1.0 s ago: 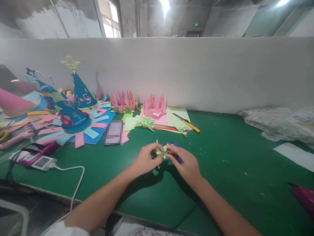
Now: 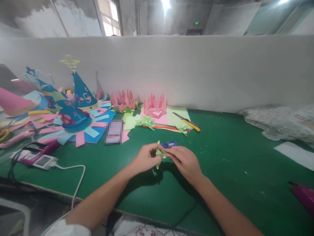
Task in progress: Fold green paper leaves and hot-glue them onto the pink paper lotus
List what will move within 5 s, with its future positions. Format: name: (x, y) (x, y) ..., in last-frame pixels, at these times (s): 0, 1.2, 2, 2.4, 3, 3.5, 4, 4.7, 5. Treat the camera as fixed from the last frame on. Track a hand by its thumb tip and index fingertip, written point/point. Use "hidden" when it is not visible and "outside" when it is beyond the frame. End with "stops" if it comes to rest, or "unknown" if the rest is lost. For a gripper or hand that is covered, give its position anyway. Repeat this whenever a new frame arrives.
folded green paper leaf: (160, 155) (158, 156) (158, 154) (159, 150) (160, 148) stops
left hand: (160, 157)/(164, 154) (163, 156)/(164, 155) (157, 152)/(158, 153) (160, 146)/(159, 147) (161, 146)/(160, 148) (159, 147)/(159, 147) (161, 147)/(159, 147) (159, 145)/(158, 141) (159, 143)/(150, 137)
right hand: (170, 154)/(165, 151) (167, 154)/(164, 155) (163, 150)/(160, 147) (170, 146)/(168, 138) (162, 153)/(169, 143) (165, 151)/(162, 150) (167, 149)/(165, 148) (167, 149)/(165, 148) (166, 150)/(162, 150)

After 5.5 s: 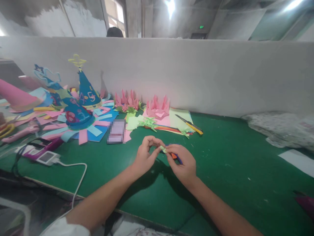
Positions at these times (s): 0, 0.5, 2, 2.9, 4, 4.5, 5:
blue hot glue gun: (177, 157) (177, 157) (177, 157) (177, 157) (177, 157) (173, 151) (179, 141)
folded green paper leaf: (163, 149) (162, 148) (161, 155) (159, 158) (168, 139) (175, 131) hidden
bunch of green paper leaves: (149, 123) (149, 123) (149, 123) (149, 123) (149, 123) (149, 123) (151, 136)
left hand: (161, 148)/(156, 143) (160, 144)/(155, 141) (162, 151)/(158, 144) (157, 152)/(160, 147) (157, 152)/(156, 148) (151, 134)/(155, 127) unknown
right hand: (168, 153)/(165, 153) (168, 154)/(163, 152) (166, 151)/(161, 142) (165, 150)/(163, 152) (176, 141)/(173, 139) (176, 154)/(182, 151) (179, 151)/(182, 150)

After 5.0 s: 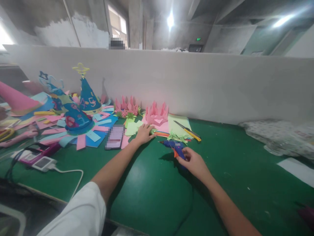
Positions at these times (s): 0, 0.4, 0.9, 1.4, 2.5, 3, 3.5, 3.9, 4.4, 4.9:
blue hot glue gun: (176, 147) (179, 144) (181, 143) (181, 143) (179, 143) (185, 146) (180, 150) (177, 153) stops
bunch of green paper leaves: (149, 141) (151, 154) (141, 169) stops
folded green paper leaf: hidden hidden hidden hidden (160, 154) (155, 147) (152, 145) stops
right hand: (177, 158)/(180, 157) (176, 153)/(179, 157) (179, 150)/(180, 155) (178, 149)/(180, 155) (165, 159)/(172, 153) (174, 154)/(175, 161) (174, 157)/(172, 155) (173, 161)/(172, 161) (172, 162)/(173, 164) (172, 162)/(175, 167)

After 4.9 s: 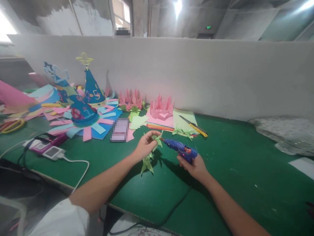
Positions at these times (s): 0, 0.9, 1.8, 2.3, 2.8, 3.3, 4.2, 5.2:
blue hot glue gun: (182, 148) (185, 146) (175, 149) (177, 151) stops
folded green paper leaf: (158, 140) (159, 138) (162, 144) (166, 152) (167, 155) (167, 154) (166, 154) (169, 154)
left hand: (158, 143)/(160, 136) (159, 141)/(160, 136) (159, 145)/(164, 142) (164, 153)/(168, 149) (166, 155)/(169, 153) (166, 155)/(170, 153) (165, 154)/(166, 154) (158, 140)/(160, 137)
right hand: (178, 157)/(180, 162) (180, 154)/(181, 155) (174, 152)/(179, 153) (169, 160)/(171, 148) (173, 155)/(172, 153) (173, 153)/(174, 155) (171, 155)/(170, 153) (177, 151)/(175, 154)

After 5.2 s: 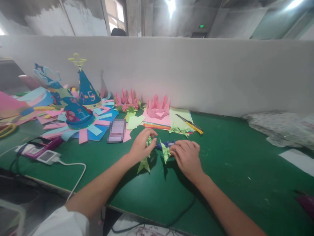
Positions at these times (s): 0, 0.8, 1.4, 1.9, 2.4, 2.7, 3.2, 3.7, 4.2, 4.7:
blue hot glue gun: (169, 146) (169, 146) (169, 146) (169, 146) (177, 133) (177, 132) (176, 137) (174, 139) stops
folded green paper leaf: (165, 152) (172, 142) (175, 134) hidden hidden hidden hidden hidden hidden hidden
folded green paper leaf: (149, 140) (149, 140) (149, 140) (148, 141) (154, 136) stops
left hand: (155, 139)/(157, 136) (150, 141)/(150, 137) (145, 142)/(148, 140) (145, 143)/(148, 138) (154, 141)/(153, 136) (154, 138)/(154, 135) (154, 138)/(153, 134) stops
right hand: (173, 149)/(172, 151) (178, 145)/(175, 143) (177, 148)/(180, 149) (175, 152)/(177, 150) (182, 141)/(176, 145) (183, 141)/(184, 157) (177, 144)/(173, 147) (175, 147)/(173, 150) (175, 147)/(176, 151) (174, 148)/(177, 155)

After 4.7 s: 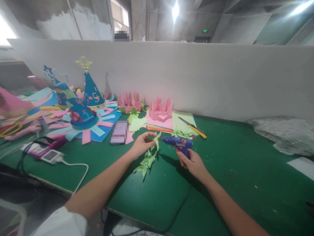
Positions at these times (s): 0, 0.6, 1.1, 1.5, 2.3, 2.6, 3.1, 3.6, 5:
blue hot glue gun: (179, 144) (180, 143) (182, 142) (179, 145) (173, 146) (174, 149) stops
folded green paper leaf: (157, 140) (157, 139) (157, 140) (156, 140) (154, 136) (158, 138) (165, 152) (165, 154) (166, 156)
left hand: (159, 143)/(157, 136) (158, 142)/(155, 136) (157, 142)/(156, 137) (157, 142)/(156, 137) (155, 137)/(154, 132) (158, 141)/(157, 136) (164, 153)/(168, 149) (166, 156)/(168, 154) (166, 159)/(167, 156)
right hand: (178, 152)/(180, 159) (178, 152)/(180, 159) (179, 150)/(178, 153) (178, 152)/(177, 154) (176, 151)/(179, 150) (177, 152)/(182, 154) (167, 161)/(171, 147) (171, 157)/(169, 152) (171, 155)/(170, 155)

